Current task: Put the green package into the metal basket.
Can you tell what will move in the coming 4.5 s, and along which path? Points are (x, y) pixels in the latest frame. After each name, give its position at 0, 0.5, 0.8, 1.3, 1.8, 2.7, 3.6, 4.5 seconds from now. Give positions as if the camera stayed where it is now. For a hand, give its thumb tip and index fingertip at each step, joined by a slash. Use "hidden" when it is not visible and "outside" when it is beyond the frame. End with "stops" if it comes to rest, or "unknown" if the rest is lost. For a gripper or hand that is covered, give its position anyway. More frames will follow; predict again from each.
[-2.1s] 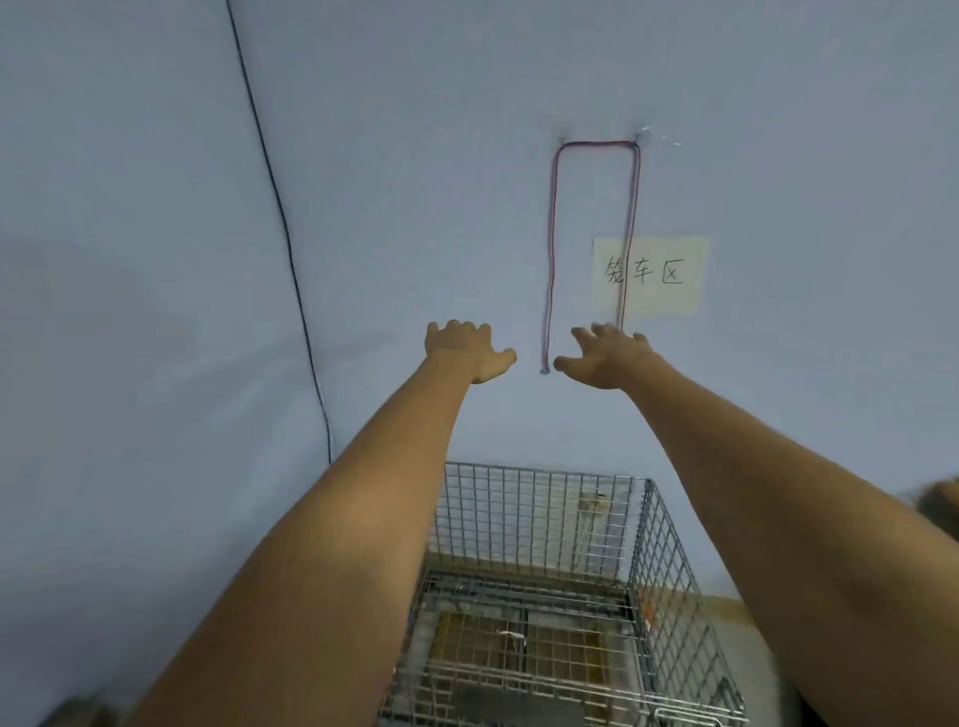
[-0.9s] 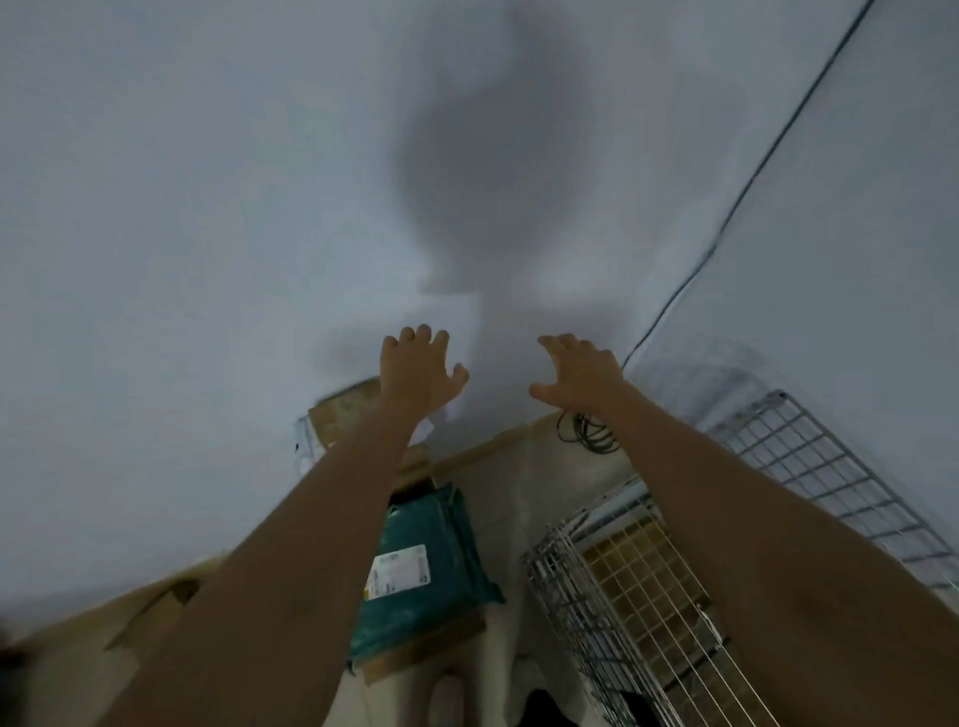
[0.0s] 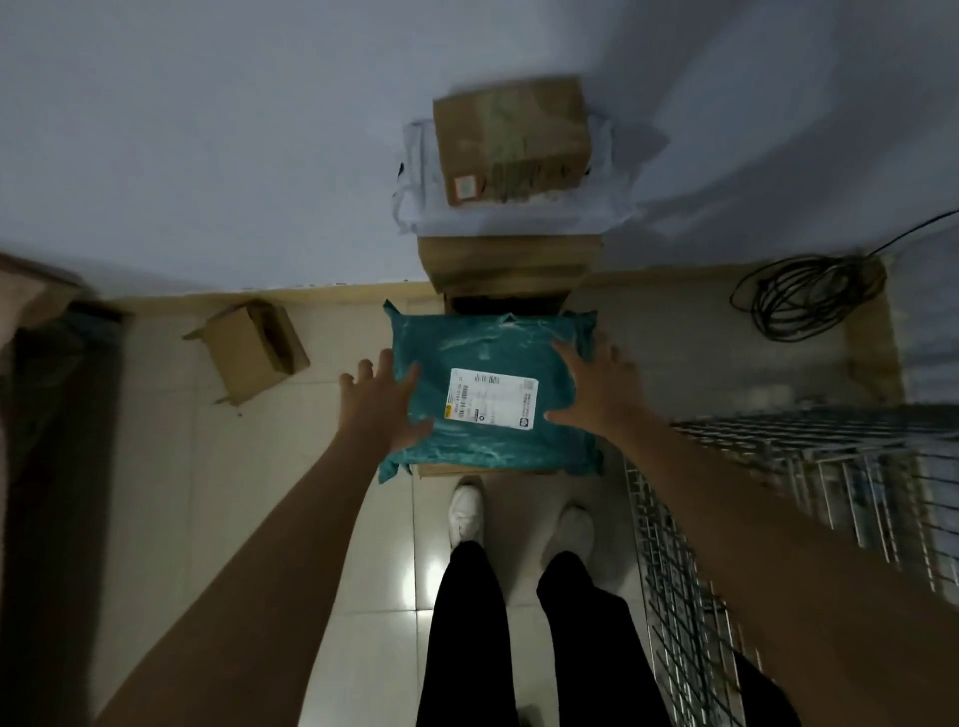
green plastic mailer package: (489, 393) (489, 388) (486, 397) (513, 433) outside outside outside (931, 726)
left hand: (431, 418)/(414, 358) (454, 414)/(421, 343) (456, 418)/(421, 349) (490, 451)/(421, 350) unknown
right hand: (544, 415)/(557, 333) (521, 416)/(544, 338) (514, 421)/(548, 349) (552, 480)/(621, 354) unknown

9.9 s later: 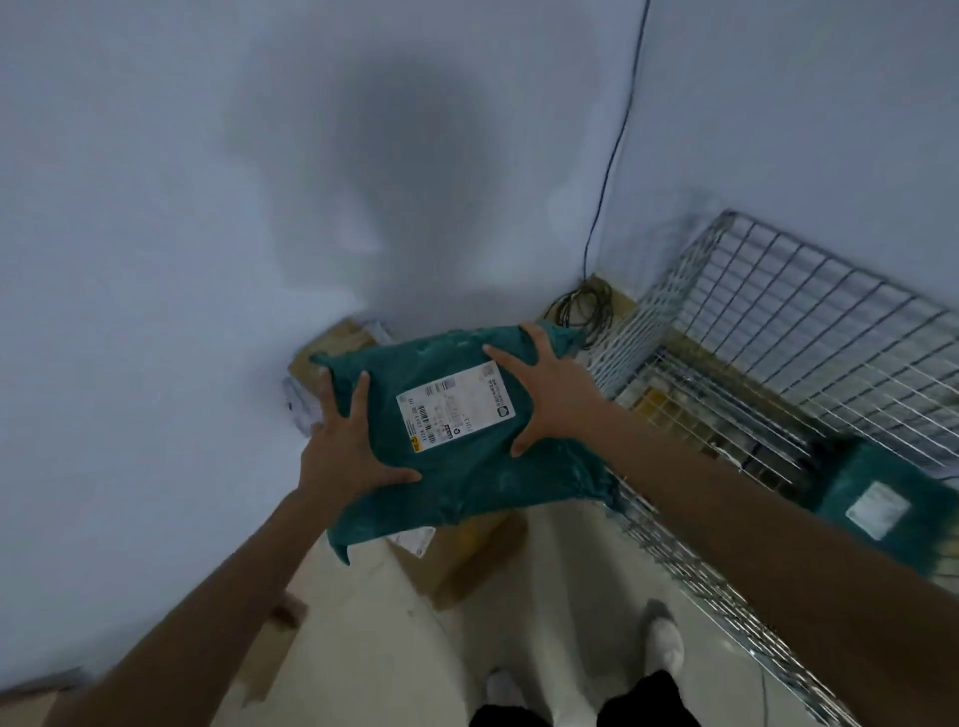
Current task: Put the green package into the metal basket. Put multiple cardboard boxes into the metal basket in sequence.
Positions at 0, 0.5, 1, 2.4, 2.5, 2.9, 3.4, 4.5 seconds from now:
green plastic mailer package: (462, 429) (820, 331) (930, 454) (903, 516) (903, 515) (918, 506) stops
left hand: (428, 479)/(364, 366) (825, 345)/(799, 209) (944, 419)/(955, 342) (911, 499)/(954, 491) (871, 507)/(905, 494) (875, 472)/(894, 441) (845, 376)/(821, 320) (364, 536)/(322, 517)
right hand: (508, 458)/(486, 340) (927, 371)/outside outside (888, 537)/(956, 567) (888, 535)/(957, 564) (920, 519)/outside (901, 419)/(933, 365) (434, 483)/(414, 425)

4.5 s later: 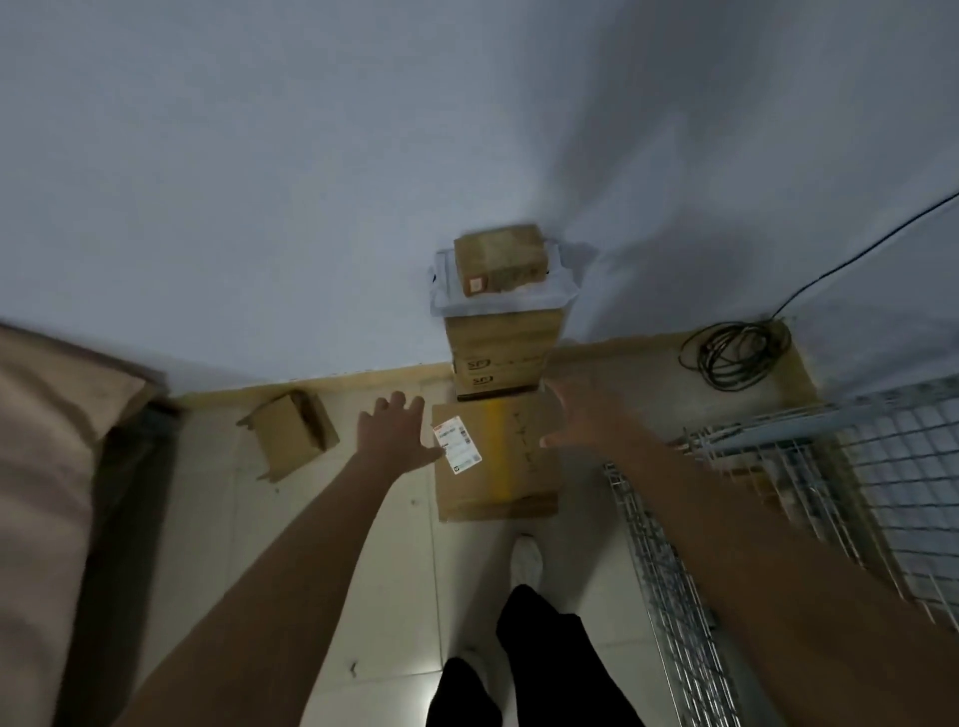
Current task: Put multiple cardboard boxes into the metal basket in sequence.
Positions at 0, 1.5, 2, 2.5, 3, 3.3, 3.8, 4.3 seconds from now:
cardboard box with yellow tape: (494, 456) (499, 457) (512, 474) (578, 434) (912, 462) outside outside outside
left hand: (447, 449)/(417, 404) (474, 475)/(462, 424) (487, 484)/(472, 428) (532, 445)/(545, 359) (898, 486)/outside outside outside outside
right hand: (537, 445)/(547, 375) (517, 467)/(517, 414) (528, 487)/(540, 424) (596, 474)/(652, 398) outside outside outside outside

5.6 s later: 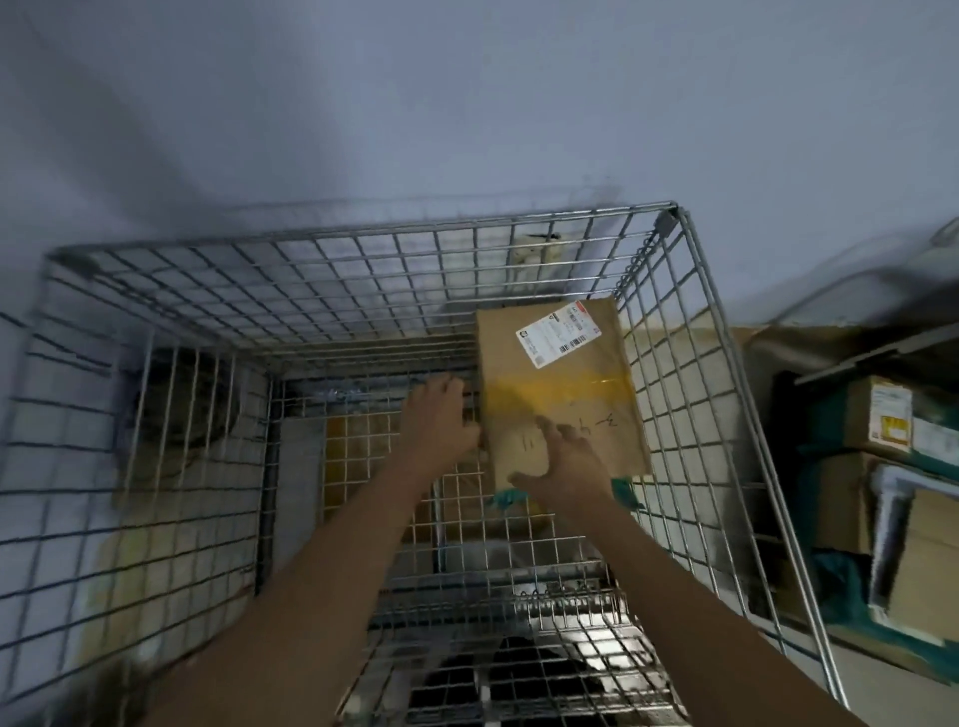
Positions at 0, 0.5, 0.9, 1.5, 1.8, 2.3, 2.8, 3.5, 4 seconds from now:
left hand: (474, 421)/(461, 383) outside outside outside outside outside outside outside unknown
right hand: (512, 475)/(540, 413) outside/(207, 581) outside outside outside outside outside outside unknown

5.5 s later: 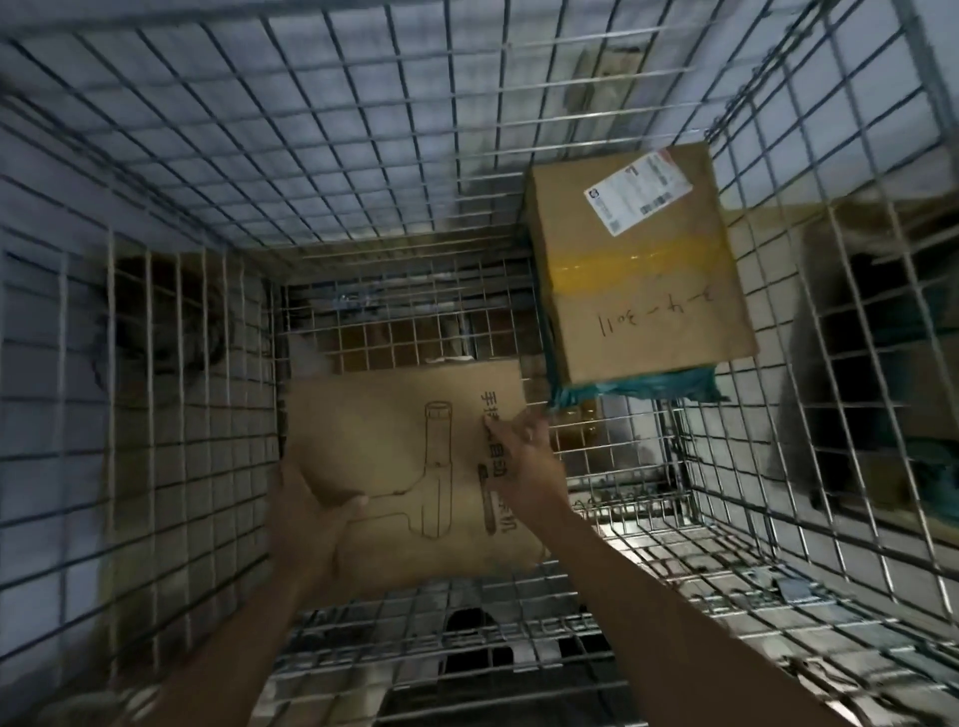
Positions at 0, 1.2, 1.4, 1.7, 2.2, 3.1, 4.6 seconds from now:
cardboard box with tool drawing: (412, 472) (612, 465) (610, 466) (613, 465) (659, 486) hidden hidden
left hand: (377, 494)/(293, 442) (560, 501)/(527, 442) (564, 501)/(527, 443) (564, 494)/(528, 438) (515, 491)/(466, 436) unknown
right hand: (491, 477)/(487, 418) (680, 464)/(673, 428) (678, 470)/(677, 439) (661, 485)/(663, 449) (691, 512)/(679, 431) unknown

